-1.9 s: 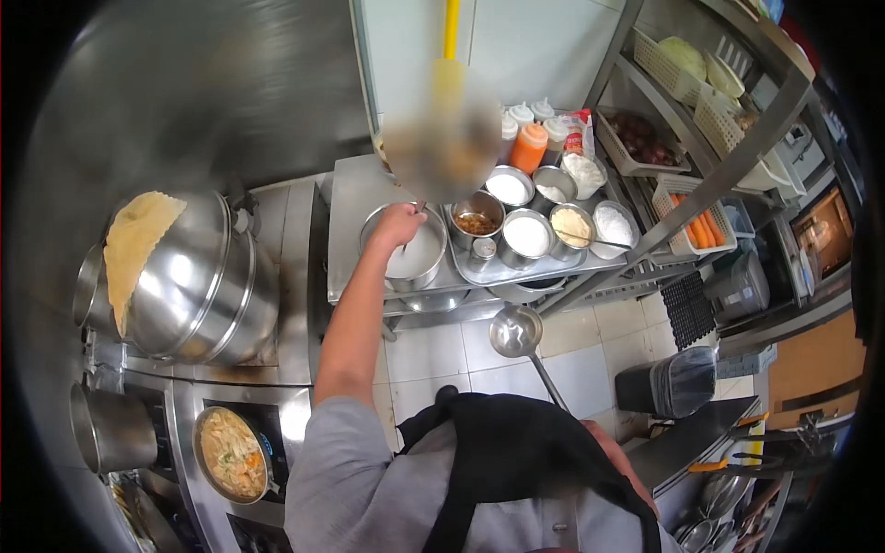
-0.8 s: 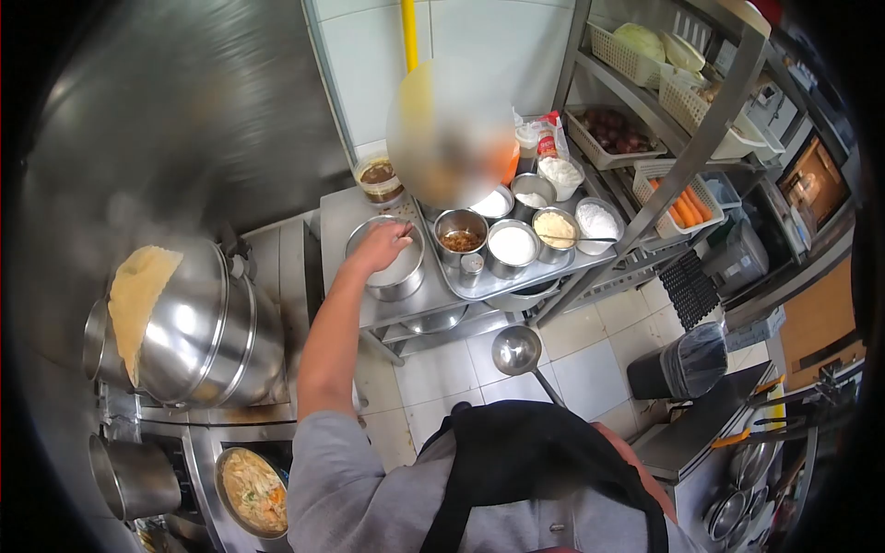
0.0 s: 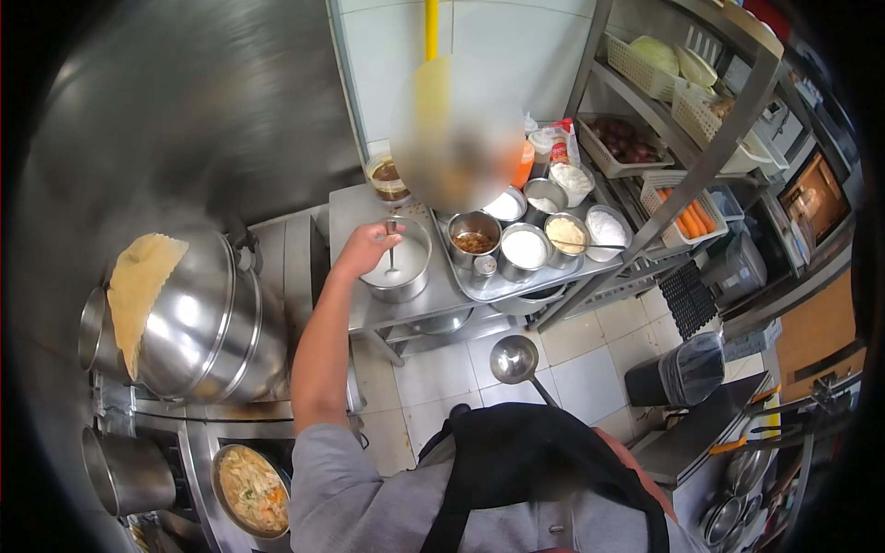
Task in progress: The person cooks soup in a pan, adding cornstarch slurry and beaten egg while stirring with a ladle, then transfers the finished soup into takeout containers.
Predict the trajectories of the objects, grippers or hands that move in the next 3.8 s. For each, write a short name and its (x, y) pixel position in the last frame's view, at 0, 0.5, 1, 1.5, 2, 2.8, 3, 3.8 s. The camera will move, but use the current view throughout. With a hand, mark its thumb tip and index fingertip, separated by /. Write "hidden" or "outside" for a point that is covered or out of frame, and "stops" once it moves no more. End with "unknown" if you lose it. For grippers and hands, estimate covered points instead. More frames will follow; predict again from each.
steel pot of cornstarch slurry: (396, 260) (396, 260) (390, 264) (390, 295) (473, 450) outside outside outside
long steel ladle with wooden handle: (545, 393) (536, 388) (533, 388) (486, 399) (533, 437) outside outside outside
small metal spoon: (391, 250) (352, 224) (344, 230) (358, 252) (399, 423) outside outside outside
stove burner knob: hidden hidden hidden hidden (356, 489) (356, 489) (356, 489) (379, 526)
left hand: (401, 240)/(401, 236) (361, 219)/(355, 225) (347, 219)/(342, 227) (370, 263)/(371, 264) (418, 424)/(409, 420) outside outside outside
right hand: (576, 446)/(573, 438) (574, 440)/(569, 431) (576, 436)/(572, 428) (559, 422)/(556, 415) (586, 443)/(577, 436) outside outside (373, 541)/(374, 529)

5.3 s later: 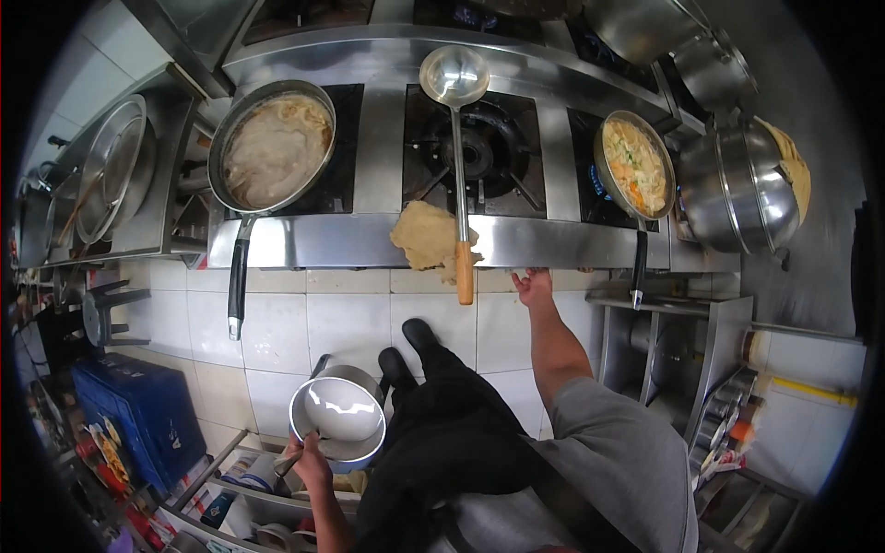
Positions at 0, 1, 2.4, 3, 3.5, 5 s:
steel pot of cornstarch slurry: (339, 415) (248, 401) (117, 398) (82, 336) (76, 318) (97, 308)
long steel ladle with wooden handle: (459, 174) (476, 165) (95, 141) (101, 175) (101, 228) (92, 299)
small metal spoon: (293, 458) (230, 446) (123, 439) (75, 364) (68, 341) (79, 313)
left hand: (312, 434)/(315, 431) (237, 428)/(239, 428) (122, 423)/(123, 423) (78, 354)/(80, 355) (72, 334)/(73, 332) (85, 315)/(86, 318)
right hand: (538, 260)/(532, 262) (444, 242)/(447, 236) (66, 160)/(65, 157) (48, 219)/(49, 213) (52, 277)/(55, 274) (57, 360)/(60, 359)

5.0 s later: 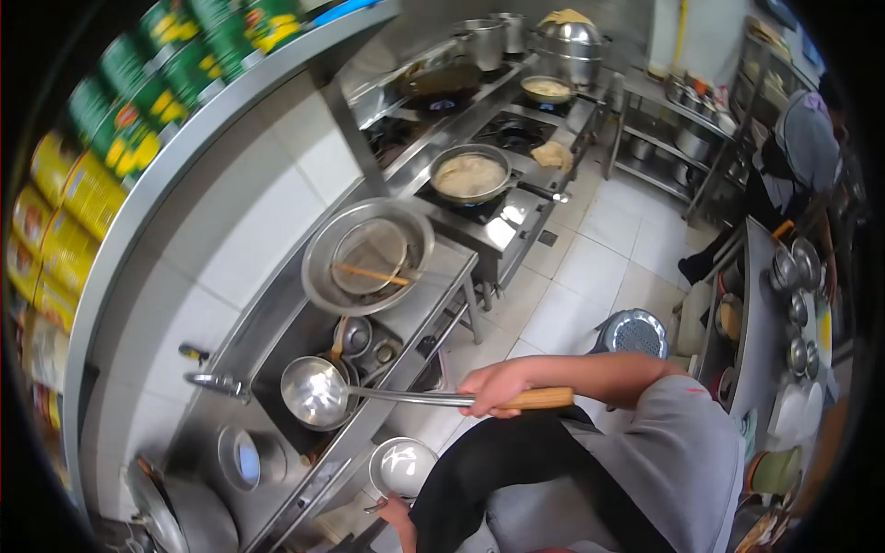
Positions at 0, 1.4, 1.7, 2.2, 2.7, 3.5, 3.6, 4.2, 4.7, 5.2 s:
steel pot of cornstarch slurry: (402, 467) (596, 146) (568, 127) (533, 127) (535, 119) stops
long steel ladle with wooden handle: (422, 398) (649, 128) (620, 108) (579, 106) (566, 107) (570, 88) (570, 85) (575, 86) (572, 106) (570, 94)
small metal spoon: (376, 506) (566, 151) (540, 132) (520, 140) (525, 132) stops
left hand: (389, 495)/(391, 501) (578, 152)/(577, 156) (555, 133)/(556, 136) (529, 135)/(529, 140) (534, 129)/(527, 134) stops
right hand: (473, 418)/(475, 414) (671, 148)/(670, 147) (650, 123)/(649, 123) (611, 111)/(607, 109) (599, 104)/(587, 100) (595, 83)/(589, 84) (594, 79)/(589, 80) (606, 83)/(600, 83) (603, 105)/(594, 102) (599, 89)/(587, 89)

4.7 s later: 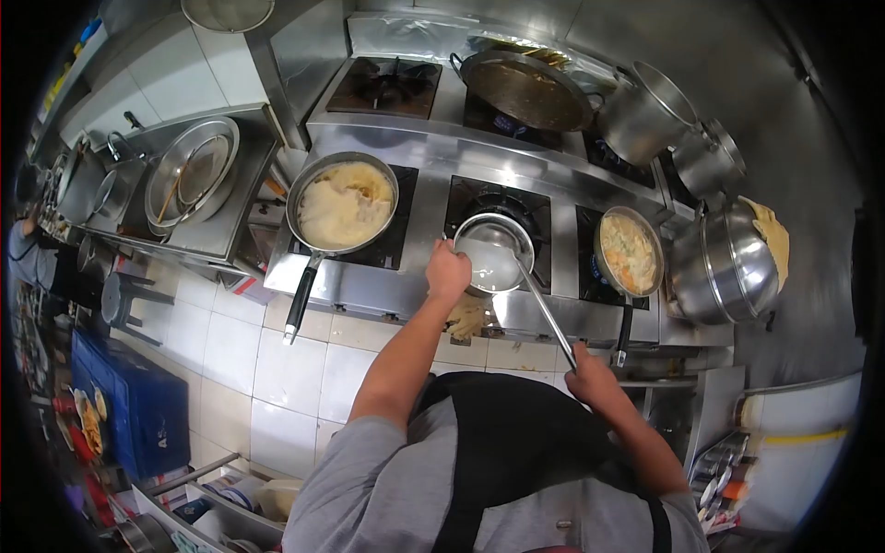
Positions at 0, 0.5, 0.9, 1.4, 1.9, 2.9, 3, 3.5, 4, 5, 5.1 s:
long steel ladle with wooden handle: (546, 311) (558, 299) (569, 305) (557, 321) (577, 332) (568, 337) (572, 337) (573, 340) (567, 332) stops
left hand: (457, 254)/(448, 246) (456, 253)/(451, 245) (462, 252)/(456, 247) (462, 259)/(456, 255) stops
right hand: (574, 374)/(577, 353) (597, 358)/(590, 330) (602, 370)/(595, 338) (586, 380)/(580, 349) (596, 386)/(587, 362) (585, 386)/(578, 363) (586, 388)/(578, 368) (589, 392)/(586, 365) (585, 386)/(579, 369) stops

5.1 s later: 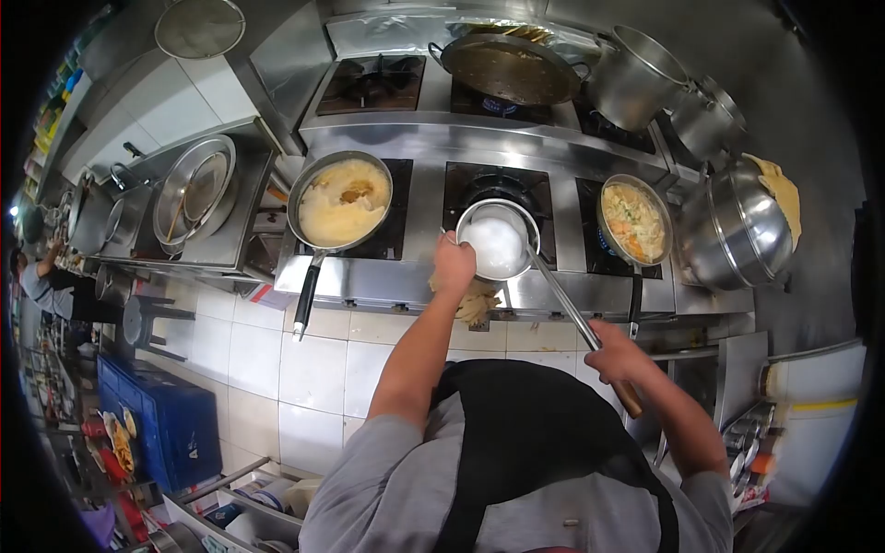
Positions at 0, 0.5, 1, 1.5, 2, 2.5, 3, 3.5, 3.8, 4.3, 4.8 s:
long steel ladle with wooden handle: (567, 303) (580, 311) (574, 305) (579, 305) (566, 298) (567, 296) (566, 304) (573, 291) (580, 278) (581, 291) (587, 278)
right hand: (592, 358)/(584, 338) (602, 364)/(592, 339) (596, 347)/(587, 323) (608, 361)/(599, 348) (599, 348)/(593, 317) (602, 353)/(589, 334) (592, 363)/(591, 331) (607, 342)/(595, 325) (615, 326)/(604, 316) (617, 347)/(609, 314) (624, 355)/(622, 321)

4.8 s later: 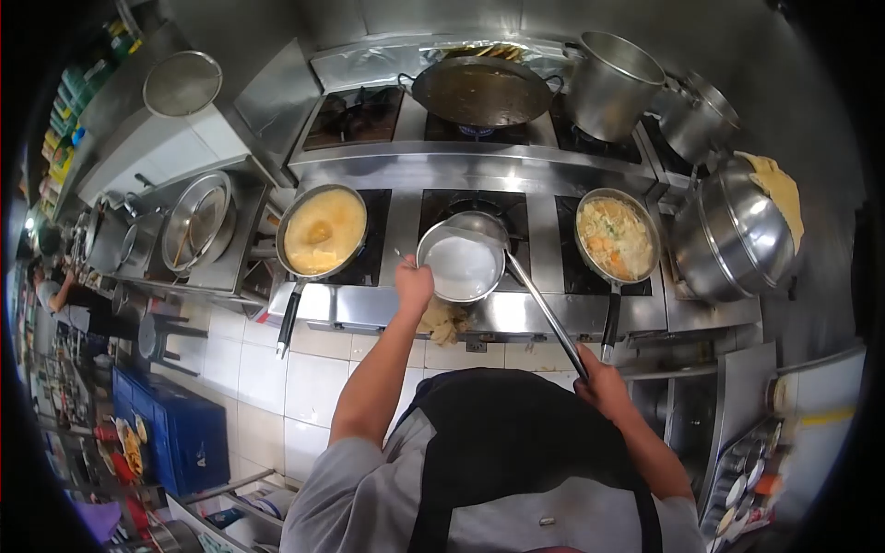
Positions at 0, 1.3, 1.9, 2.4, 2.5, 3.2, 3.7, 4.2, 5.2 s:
steel pot of cornstarch slurry: (460, 261) (244, 258) (235, 241) (240, 227) (244, 232) (221, 317) (239, 355) (238, 353) (233, 339)
long steel ladle with wooden handle: (541, 303) (326, 263) (364, 232) (357, 257) (351, 261) (343, 284) (342, 261) (354, 243) (336, 268)
small metal spoon: (401, 254) (201, 265) (201, 228) (199, 220) (197, 237) (189, 359) (209, 393) (211, 392) (205, 378)
left hand: (421, 268)/(425, 263) (216, 269)/(217, 268) (207, 244)/(208, 239) (211, 233)/(210, 225) (211, 242)/(212, 238) (207, 344)/(203, 348) (228, 381)/(222, 384) (227, 380)/(223, 385) (221, 366)/(217, 371)
right hand: (582, 382)/(580, 346) (359, 338)/(354, 319) (398, 270)/(396, 256) (381, 288)/(380, 282) (374, 291)/(369, 286) (383, 338)/(375, 314) (388, 302)/(381, 279) (384, 279)/(381, 259) (372, 317)/(369, 303)

